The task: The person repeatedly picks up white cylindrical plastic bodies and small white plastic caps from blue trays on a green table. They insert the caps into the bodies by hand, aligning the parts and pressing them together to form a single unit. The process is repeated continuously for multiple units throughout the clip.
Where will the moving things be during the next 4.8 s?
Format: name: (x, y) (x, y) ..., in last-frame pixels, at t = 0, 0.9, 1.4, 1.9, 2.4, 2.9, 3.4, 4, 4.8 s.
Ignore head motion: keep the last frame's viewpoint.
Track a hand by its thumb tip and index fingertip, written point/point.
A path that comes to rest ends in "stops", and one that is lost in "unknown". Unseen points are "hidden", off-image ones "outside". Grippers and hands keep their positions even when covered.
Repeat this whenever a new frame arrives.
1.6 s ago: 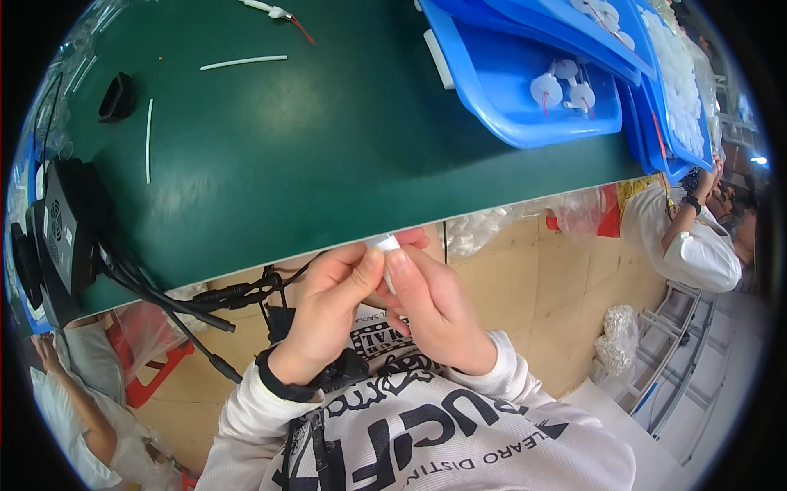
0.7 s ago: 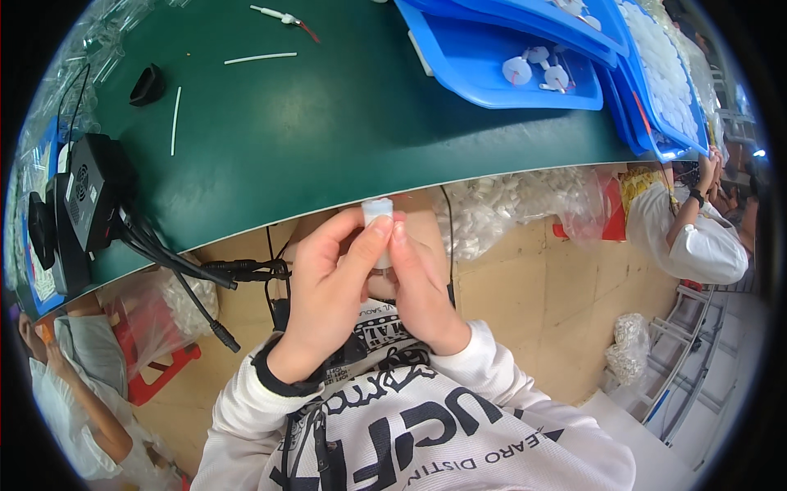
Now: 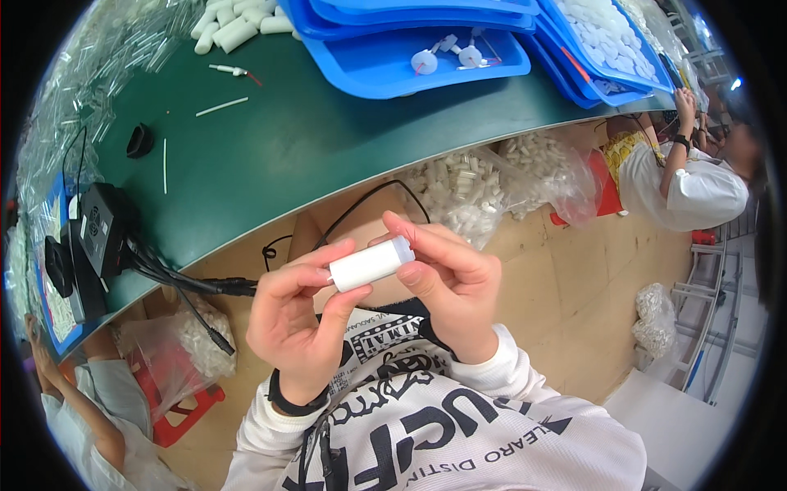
white cylindrical body: hidden hidden hidden hidden hidden outside (295, 242) (338, 234) (361, 255)
white cap with stem and red wire: hidden hidden hidden hidden hidden hidden (457, 248) (459, 246) (424, 238)
clear plastic tube: hidden hidden hidden hidden hidden hidden (215, 254) (274, 243) (293, 283)
left hand: (358, 287)/(323, 267) (109, 353)/(89, 290) (95, 134)/(96, 109) (100, 107)/(91, 103) (211, 37)/(192, 43) outside (281, 266)/(295, 196) (333, 264)/(339, 211) (358, 281)/(342, 228)
right hand: (393, 272)/(392, 216) (503, 288)/(528, 248) (594, 474)/(639, 403) (620, 471)/(679, 406) outside outside (489, 254)/(460, 225) (493, 263)/(455, 263) (434, 254)/(429, 192)

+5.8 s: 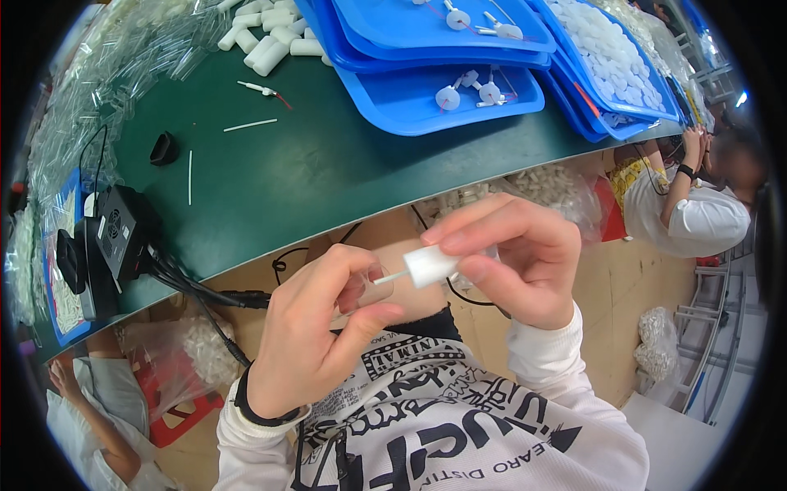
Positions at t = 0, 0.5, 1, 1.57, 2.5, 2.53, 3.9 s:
white cylindrical body: (433, 264) (413, 283) (384, 287) (370, 304) (377, 298) (377, 298) (358, 259)
white cap with stem and red wire: (484, 252) (464, 272) (406, 274) (401, 296) (405, 282) (405, 282) (351, 240)
clear plastic tube: (359, 298) (371, 297) (375, 293) (363, 307) (372, 302) (372, 302) (360, 264)
left hand: (394, 308)/(370, 277) (408, 316)/(381, 276) (391, 307)/(382, 259) (384, 314)/(373, 278) (382, 311)/(394, 300) (383, 312)/(392, 298) (347, 256)/(373, 250)
right hand: (456, 269)/(447, 245) (442, 287)/(430, 267) (420, 291)/(413, 255) (410, 307)/(399, 275) (421, 281)/(426, 179) (418, 287)/(416, 198) (361, 272)/(350, 293)

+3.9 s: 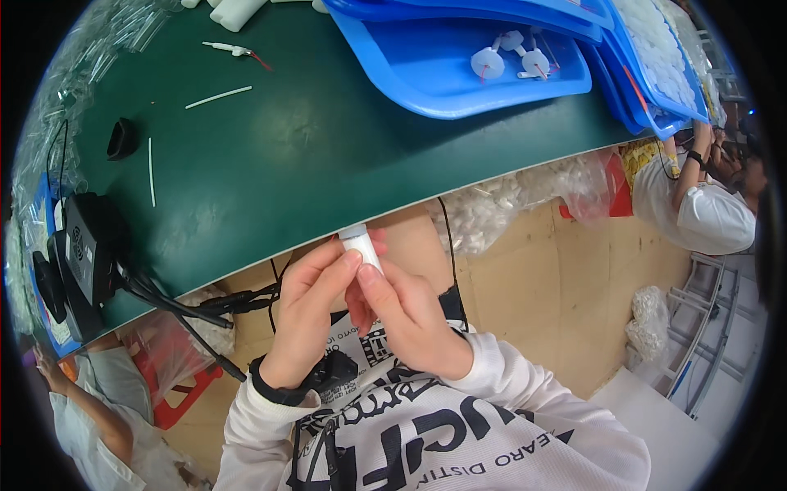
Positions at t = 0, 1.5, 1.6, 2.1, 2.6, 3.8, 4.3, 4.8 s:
white cylindrical body: (362, 253) (359, 253) (368, 240) (373, 253) (372, 262) (396, 300) (440, 289) hidden
white cap with stem and red wire: (353, 231) (358, 237) (369, 225) (366, 235) (370, 247) (430, 283) (471, 284) hidden
clear plastic tube: (364, 259) (358, 264) (367, 249) (375, 260) (373, 268) (389, 304) (429, 291) hidden
left hand: (349, 254)/(379, 241) (352, 243)/(376, 260) (351, 229)/(379, 242) (365, 267)/(387, 245) (354, 258)/(378, 247) (418, 310)/(378, 279) (426, 307)/(416, 286) (409, 389)/(413, 313)
right hand: (366, 272)/(353, 290) (376, 259)/(342, 304) (377, 241)/(340, 280) (386, 269)/(350, 271) (379, 275)/(340, 280) (434, 297)/(435, 260) (459, 295)/(470, 271) (498, 166)/(501, 159)

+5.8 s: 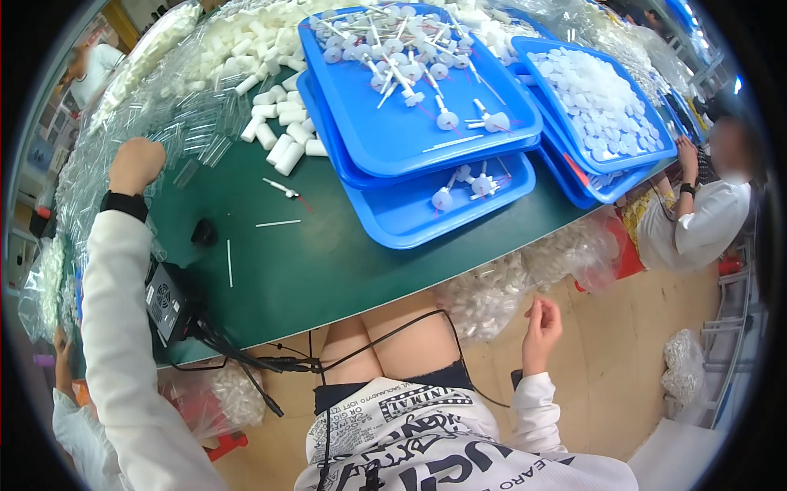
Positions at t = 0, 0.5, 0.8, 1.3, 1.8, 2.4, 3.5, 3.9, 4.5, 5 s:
white cylindrical body: hidden (257, 98) (243, 106) (299, 399) (356, 331) (381, 348) (425, 328) (430, 341) (419, 350) (412, 358)
white cap with stem and red wire: hidden hidden hidden hidden (460, 335) (451, 347) (458, 325) (464, 338) (449, 350) (442, 352)
clear plastic tube: hidden hidden hidden (247, 426) (305, 357) (325, 367) (384, 348) (396, 347) (397, 348) (390, 362)
left hand: (156, 145)/(146, 155) (273, 137)/(267, 124) (241, 113)/(225, 100) (312, 410)/(247, 417) (346, 344)/(310, 349) (380, 360)/(339, 366) (396, 355)/(384, 339) (403, 359)/(396, 330) (390, 355)/(392, 330) (394, 370)/(388, 340)
right hand: (537, 303)/(534, 299) (487, 86)/(504, 85) (428, 100)/(449, 92) (411, 95)/(429, 81) (460, 344)/(451, 321) (457, 357)/(446, 338) (443, 333)/(435, 311) (443, 344)/(437, 330) (434, 363)/(423, 358) (440, 380)/(442, 322)

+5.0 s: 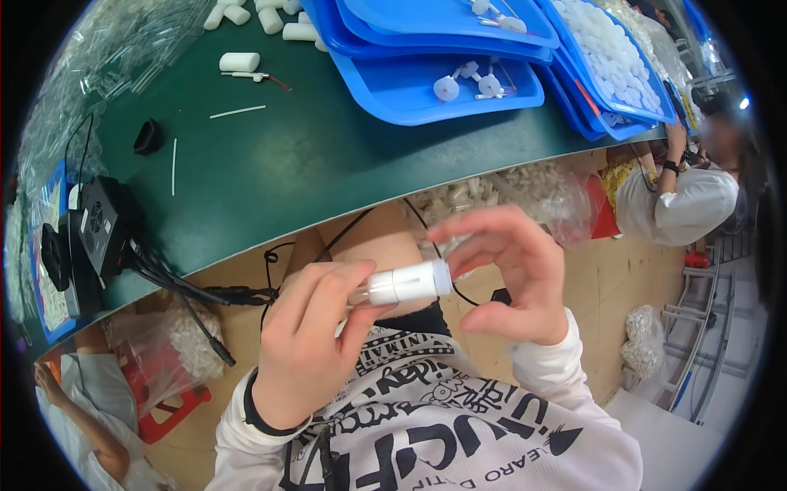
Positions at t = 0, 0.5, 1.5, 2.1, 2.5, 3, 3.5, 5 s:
white cylindrical body: (401, 285) (388, 292) (359, 247) (361, 251) (365, 247) (365, 241) (360, 245) (348, 241)
white cap with stem and red wire: (440, 277) (408, 284) (353, 227) (355, 237) (358, 231) (357, 228) (355, 230) (351, 224)
clear plastic tube: (371, 291) (377, 297) (360, 255) (362, 256) (367, 253) (367, 253) (361, 258) (348, 255)
left hand: (375, 302)/(371, 258) (382, 305)/(382, 266) (344, 239)/(377, 241) (343, 242)/(374, 250) (345, 236)/(384, 243) (351, 233)/(385, 243) (352, 230)/(377, 248) (359, 238)/(365, 237)
right hand: (443, 314)/(449, 234) (410, 295)/(412, 270) (362, 267)/(344, 280) (356, 269)/(341, 295) (359, 267)/(354, 287) (379, 247)/(364, 302) (378, 246)/(351, 300) (365, 239)/(330, 287)

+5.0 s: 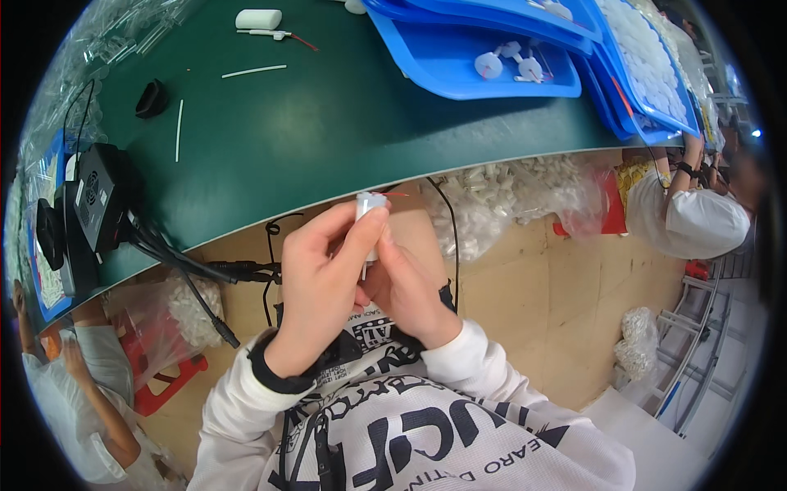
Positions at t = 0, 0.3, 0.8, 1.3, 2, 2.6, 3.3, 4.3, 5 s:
white cylindrical body: (369, 221) (388, 307) (418, 342) (406, 313) (408, 302) (414, 301) (411, 291) (426, 269) (421, 268)
white cap with stem and red wire: (373, 203) (413, 287) (457, 338) (455, 308) (452, 295) (458, 295) (460, 282) (462, 287) (461, 275)
clear plastic tube: (368, 236) (382, 313) (409, 344) (396, 315) (398, 305) (404, 304) (402, 293) (418, 265) (410, 265)
left hand: (383, 219)/(386, 217) (419, 315)/(396, 265) (428, 338)/(423, 305) (421, 334)/(388, 284) (421, 325)/(397, 279) (429, 323)/(401, 282) (415, 310)/(364, 260) (414, 284)/(383, 257) (416, 283)/(368, 260)
right hand: (387, 220)/(346, 269) (524, 288)/(493, 223) (458, 349)/(467, 316) (464, 320)/(467, 290) (464, 312)/(471, 282) (469, 296)/(480, 288) (449, 310)/(456, 256) (443, 304)/(471, 269) (441, 292)/(447, 257)

